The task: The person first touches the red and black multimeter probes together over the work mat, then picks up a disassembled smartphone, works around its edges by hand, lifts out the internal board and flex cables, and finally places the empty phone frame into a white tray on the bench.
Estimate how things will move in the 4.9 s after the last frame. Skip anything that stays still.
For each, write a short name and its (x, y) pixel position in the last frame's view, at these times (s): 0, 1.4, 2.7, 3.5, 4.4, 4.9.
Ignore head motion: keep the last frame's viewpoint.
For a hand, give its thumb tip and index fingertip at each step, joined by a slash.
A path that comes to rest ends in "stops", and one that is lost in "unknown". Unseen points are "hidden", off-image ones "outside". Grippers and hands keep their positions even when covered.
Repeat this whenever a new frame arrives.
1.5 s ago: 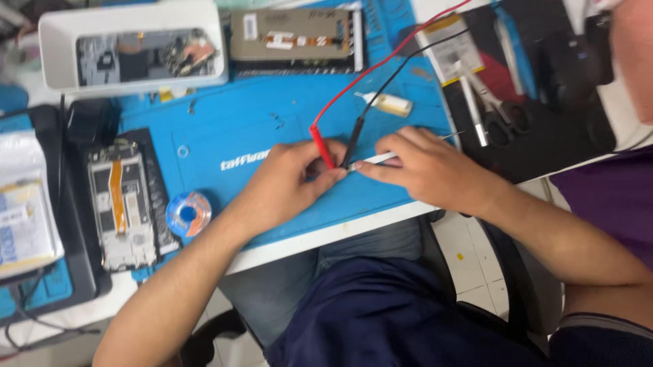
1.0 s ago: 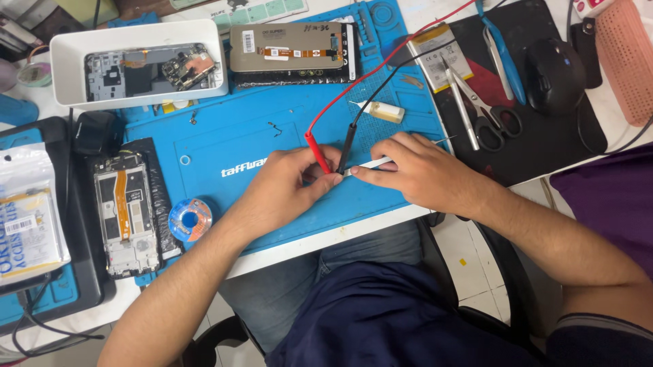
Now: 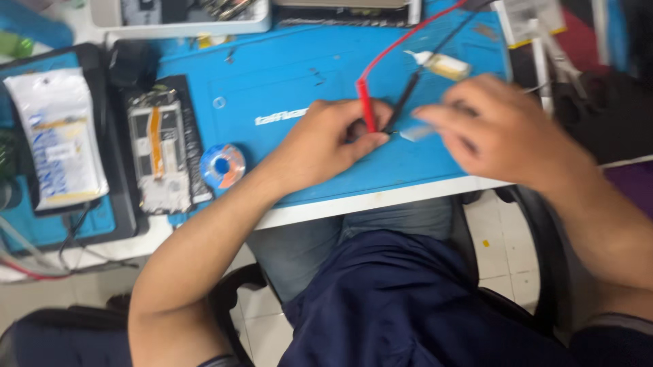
red multimeter probe: (366, 106) (295, 63) (259, 54) (266, 52) (272, 59) (268, 63)
black multimeter probe: (403, 101) (320, 57) (281, 43) (290, 44) (295, 56) (293, 58)
metal tweezers: (459, 115) (358, 57) (301, 8) (310, 11) (327, 13) (315, 14)
left hand: (384, 142)/(390, 117) (311, 95)/(312, 73) (273, 84)/(277, 62) (281, 82)/(283, 60) (285, 88)/(285, 68) (283, 92)/(283, 72)
right hand: (445, 129)/(421, 117) (319, 55)/(320, 36) (278, 63)/(273, 27) (288, 50)/(285, 36) (305, 50)/(297, 42) (301, 60)/(297, 35)

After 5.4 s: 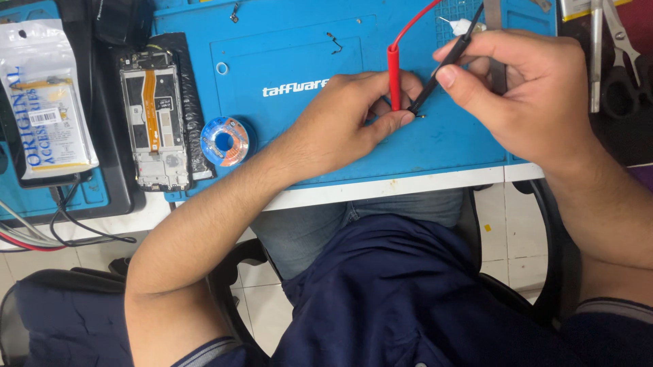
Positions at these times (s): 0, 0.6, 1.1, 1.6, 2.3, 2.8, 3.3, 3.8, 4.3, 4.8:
metal tweezers: (494, 25) (499, 21) (499, 19) (495, 21) (493, 25) (495, 25) (515, 65) (482, 117) (487, 118) (488, 126)
right hand: (445, 72)/(445, 53) (448, 67)/(448, 48) (447, 64)/(447, 45) (442, 66)/(442, 48) (442, 70)/(443, 49) (442, 72)/(444, 51) (502, 75)/(493, 51) (472, 124)/(430, 121) (482, 127)/(434, 123) (469, 140)/(428, 134)

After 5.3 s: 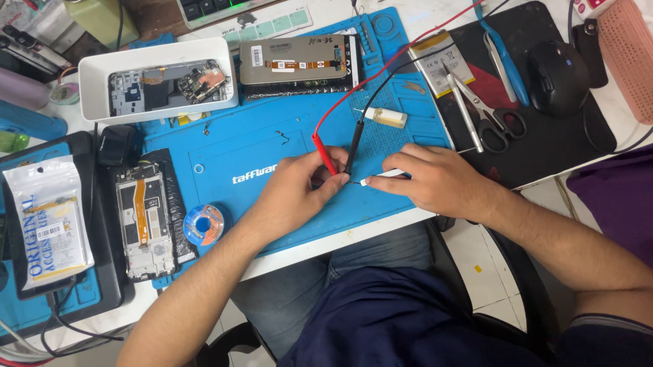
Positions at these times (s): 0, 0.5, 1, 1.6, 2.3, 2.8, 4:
red multimeter probe: (324, 155) (321, 160) (311, 163) (404, 203) hidden hidden hidden
black multimeter probe: (354, 147) (349, 152) (339, 154) (448, 195) hidden hidden hidden
metal tweezers: (408, 170) (402, 174) (397, 151) (402, 160) stops
small dark flex cable: (355, 182) (355, 182) (355, 182) (355, 191) (356, 200) hidden (309, 186)
left hand: (344, 182)/(344, 162) (341, 187)/(340, 166) (334, 189)/(332, 168) (365, 242)/(364, 198) (347, 214)/(351, 203) (328, 217)/(331, 205) (305, 280)/(315, 267)
right hand: (397, 186)/(369, 184) (391, 188)/(364, 187) (386, 167)/(356, 165) (425, 203)/(412, 202) (514, 220)/(522, 208) (362, 229)/(355, 202) (569, 148)/(549, 143)

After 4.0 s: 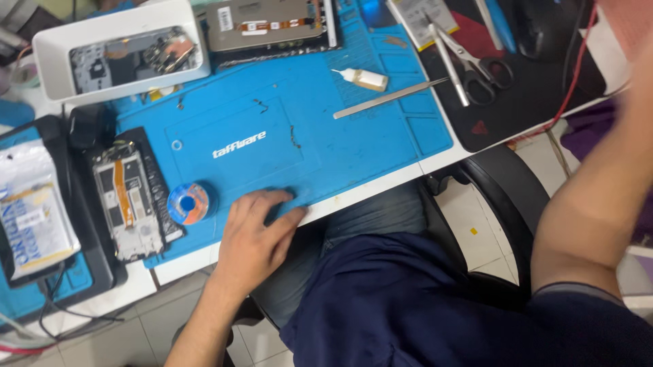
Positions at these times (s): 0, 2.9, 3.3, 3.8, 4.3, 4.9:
white tissue: hidden (397, 101) (388, 192) (421, 186) (365, 210) (312, 241)
left hand: (291, 225)/(300, 209) (267, 227)/(272, 203) (270, 226)/(270, 203) (269, 219)/(268, 198) (273, 224)/(267, 205) (275, 220)/(264, 212)
right hand: (568, 31)/(545, 26) (382, 152)/(362, 142) (339, 221)/(326, 201) (357, 203)/(354, 175) (331, 230)/(313, 214) (280, 261)/(265, 252)

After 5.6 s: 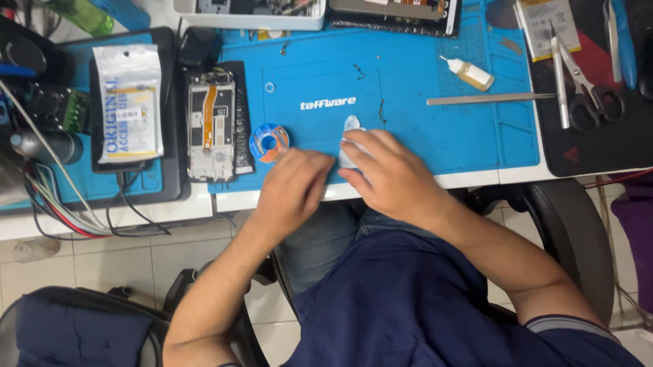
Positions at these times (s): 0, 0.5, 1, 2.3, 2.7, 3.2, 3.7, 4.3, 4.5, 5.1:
small dark flex cable: (382, 111) (382, 111) (382, 111) (382, 111) (382, 111) (382, 111) (382, 111) (384, 97) (385, 92) (388, 80)
white tissue: (352, 143) (473, 189) hidden hidden hidden hidden hidden hidden hidden hidden
phone frame with orange ribbon cable: (211, 126) (211, 126) (211, 126) (211, 126) (211, 126) (216, 112) (177, 99) (376, 42) (378, 10) (304, 23)
left hand: (324, 169)/(327, 158) (323, 166)/(326, 155) (328, 168)/(332, 154) (328, 175)/(339, 157) (215, 150)/(172, 110) (236, 175)/(218, 159) (157, 127)/(150, 107) outside outside outside
right hand: (351, 171)/(349, 147) (475, 166)/(462, 161) (640, 76)/(626, 69) outside outside (402, 66)/(391, 59) (387, 89)/(374, 69) (407, 55)/(379, 16) (402, 34)/outside (398, 75)/(389, 73)

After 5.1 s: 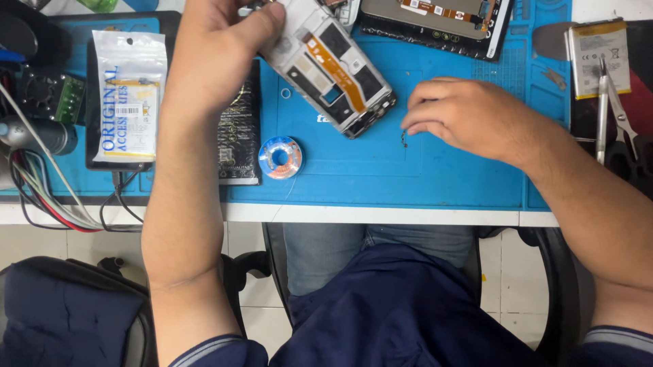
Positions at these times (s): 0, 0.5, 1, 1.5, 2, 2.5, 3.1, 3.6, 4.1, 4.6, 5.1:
small dark flex cable: (404, 138) (408, 109) (413, 72) (403, 65) (397, 68) (395, 70) (394, 73) (395, 74) (396, 74) (397, 77) hidden
phone frame with orange ribbon cable: (321, 66) (350, 63) (400, 101) (399, 93) (399, 96) (400, 101) (402, 103) (403, 104) (404, 104) (405, 106) (413, 103)
left hand: (276, 9)/(277, 0) (314, 31)/outside (376, 64)/(378, 43) (379, 61)/(377, 50) (384, 66)/(381, 46) (389, 76)/(385, 45) (390, 77)/(387, 50) (390, 80)/(390, 56) (393, 80)/(391, 57) (392, 81)/(397, 60) (389, 90)/(407, 76)
right hand: (415, 132)/(406, 127) (442, 87)/(438, 83) (430, 69)/(428, 57) (419, 60)/(419, 49) (419, 66)/(417, 58) (415, 70)/(414, 62) (416, 78)/(416, 68) (417, 78)/(417, 69) (418, 78)/(417, 69) (413, 79)/(417, 68) (419, 103)/(444, 79)

